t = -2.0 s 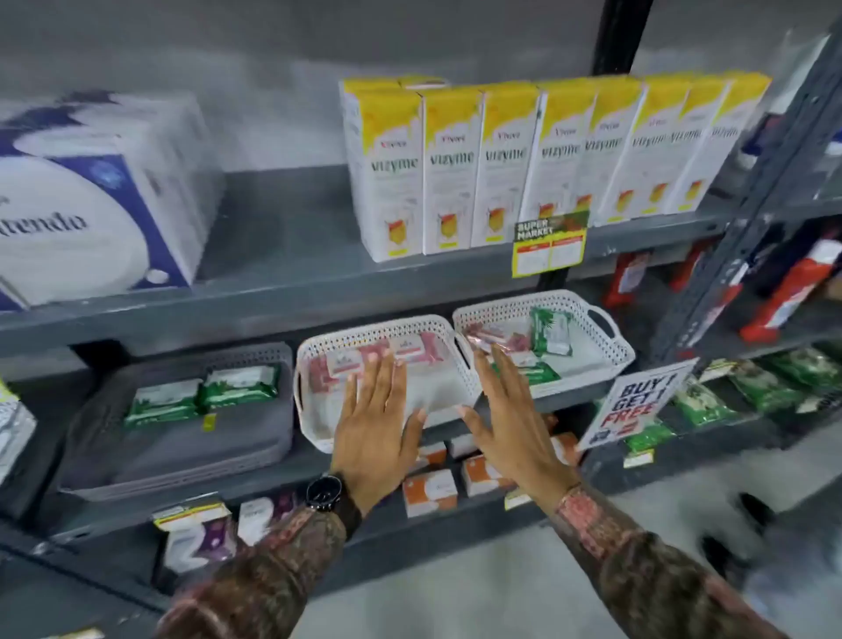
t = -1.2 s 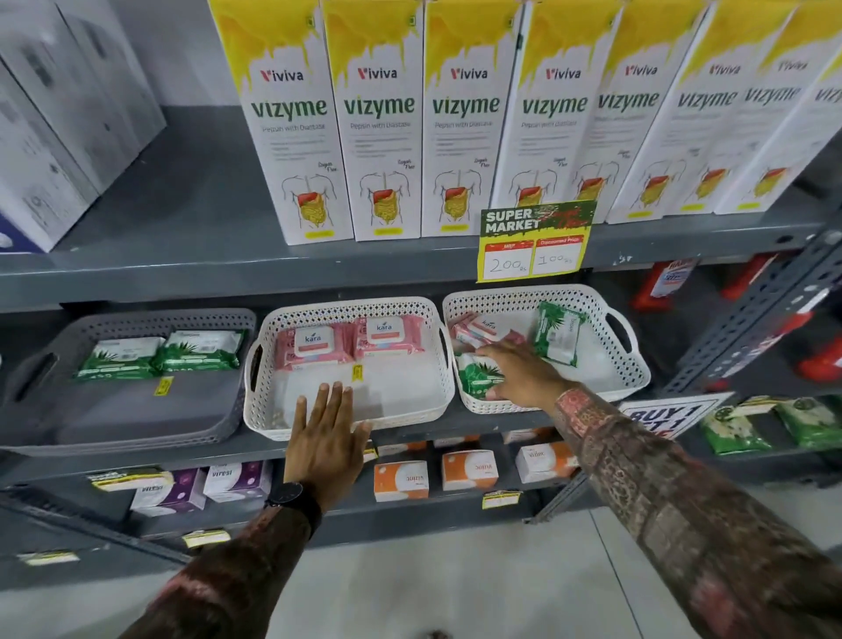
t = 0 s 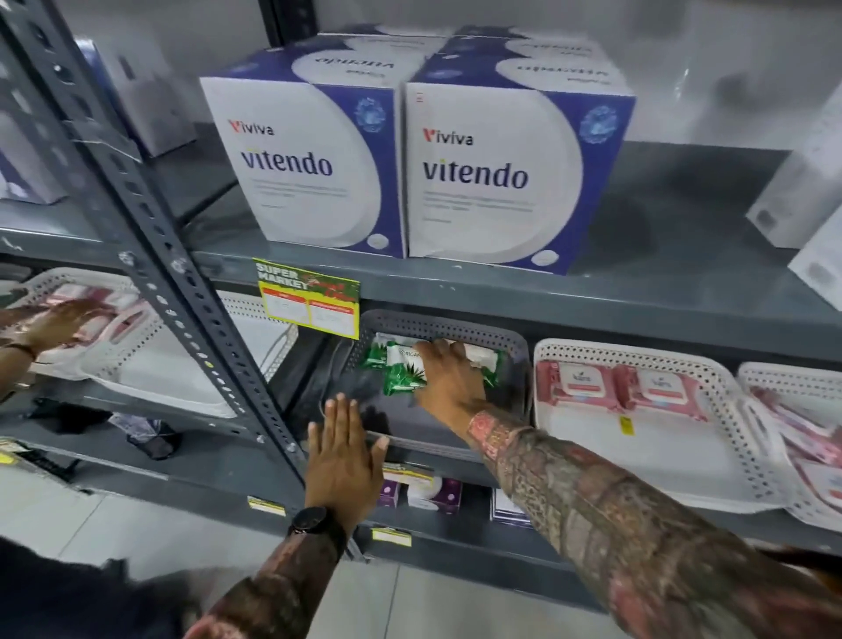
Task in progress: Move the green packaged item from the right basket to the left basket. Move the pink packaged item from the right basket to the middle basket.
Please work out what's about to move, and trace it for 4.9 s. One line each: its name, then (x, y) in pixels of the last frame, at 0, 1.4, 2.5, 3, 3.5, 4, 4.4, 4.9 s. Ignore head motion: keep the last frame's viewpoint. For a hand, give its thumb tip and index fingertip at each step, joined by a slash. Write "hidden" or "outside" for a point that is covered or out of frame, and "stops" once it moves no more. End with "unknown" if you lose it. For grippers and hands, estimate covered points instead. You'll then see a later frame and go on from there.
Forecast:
green wipes pack: outside outside hidden outside (553, 370) (459, 399) (473, 402) (473, 402)
left hand: (381, 438)/(350, 405) (674, 480)/(615, 429) (669, 483)/(622, 435) (670, 481)/(623, 429) (490, 464)/(447, 424) (485, 473)/(439, 419) (559, 445)/(523, 400) (623, 464)/(580, 414)
right hand: (423, 400)/(422, 348) (823, 471)/(804, 418) unknown

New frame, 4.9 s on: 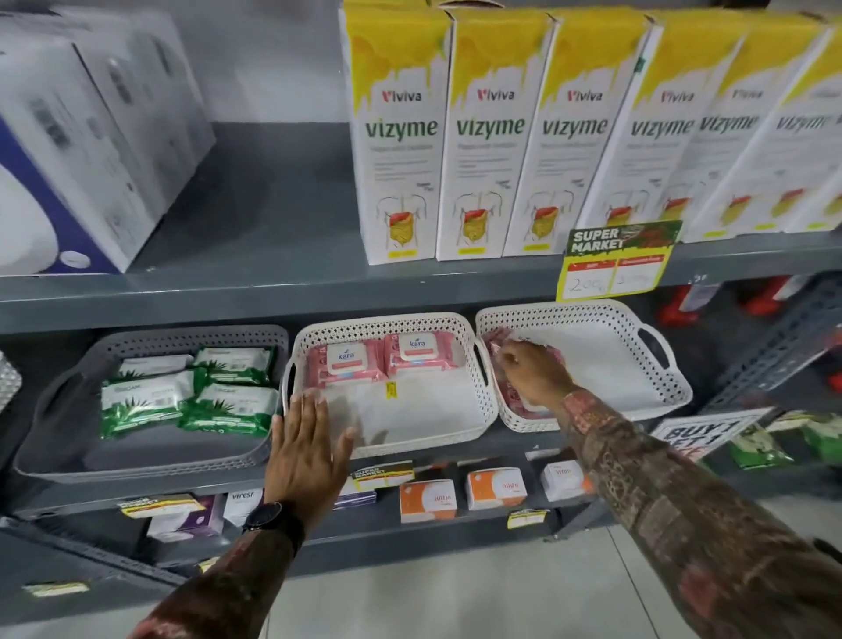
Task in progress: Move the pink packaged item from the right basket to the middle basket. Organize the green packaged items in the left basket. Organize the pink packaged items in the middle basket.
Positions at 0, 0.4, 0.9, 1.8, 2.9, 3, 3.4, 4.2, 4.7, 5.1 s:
green wipes pack: (147, 401) (147, 401) (147, 401) (147, 401) (147, 401) (147, 401) (147, 401) (157, 396) (130, 421) (118, 426)
green wipes pack: (230, 407) (230, 407) (230, 407) (230, 407) (230, 407) (230, 407) (230, 407) (209, 409) (202, 418) (192, 421)
pink Kara wipes pack: (504, 348) (506, 345) (422, 333) (356, 393) stops
pink Kara wipes pack: (529, 402) (529, 402) (529, 402) (529, 402) (418, 361) (414, 377) (425, 383) (444, 384) stops
left hand: (347, 432)/(317, 393) (349, 434)/(320, 397) (345, 432)/(312, 395) (362, 432)/(331, 396) (364, 436)/(331, 399) (364, 435)/(331, 398) (349, 428)/(327, 388) (150, 424)/(152, 374) (120, 444)/(139, 393) (140, 376)/(145, 355)
right hand: (504, 361)/(501, 371) (504, 368)/(515, 339) (436, 357)/(427, 317) (497, 376)/(485, 351) (423, 390)/(421, 341) (418, 406)/(414, 358) (388, 391)/(378, 341) (229, 430)/(229, 390) (245, 415)/(216, 401) (173, 393)/(204, 351)

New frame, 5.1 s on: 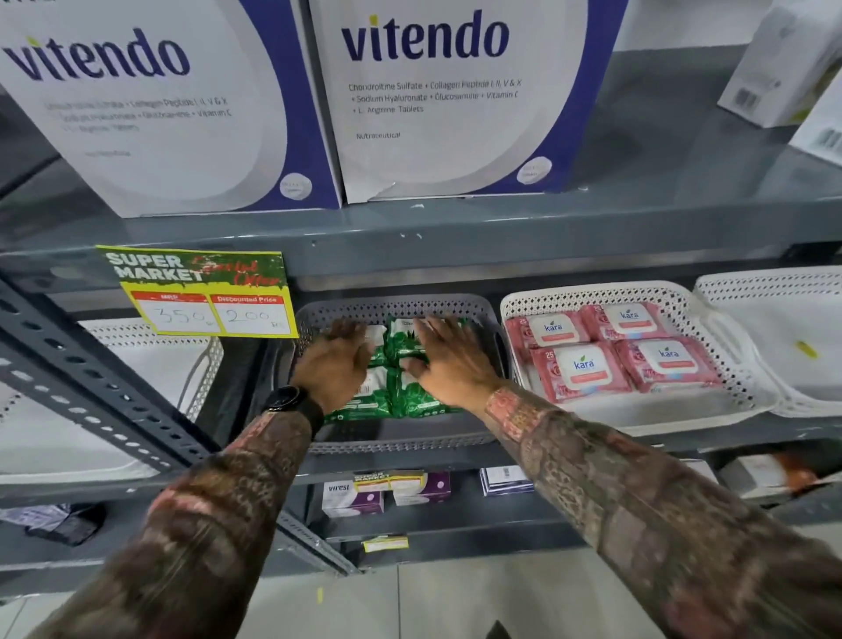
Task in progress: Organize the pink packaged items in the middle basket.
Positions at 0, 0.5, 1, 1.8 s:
green wipes pack: (421, 393) (443, 394) stops
pink Kara wipes pack: (667, 361) (667, 361) (667, 361) (632, 371)
left hand: (372, 343)/(362, 322) (383, 359)/(363, 330) (520, 326)/(525, 317) (598, 400)/(575, 345)
right hand: (402, 362)/(418, 319) (398, 367)/(411, 328) (571, 333)/(560, 293) (686, 386)/(655, 356)

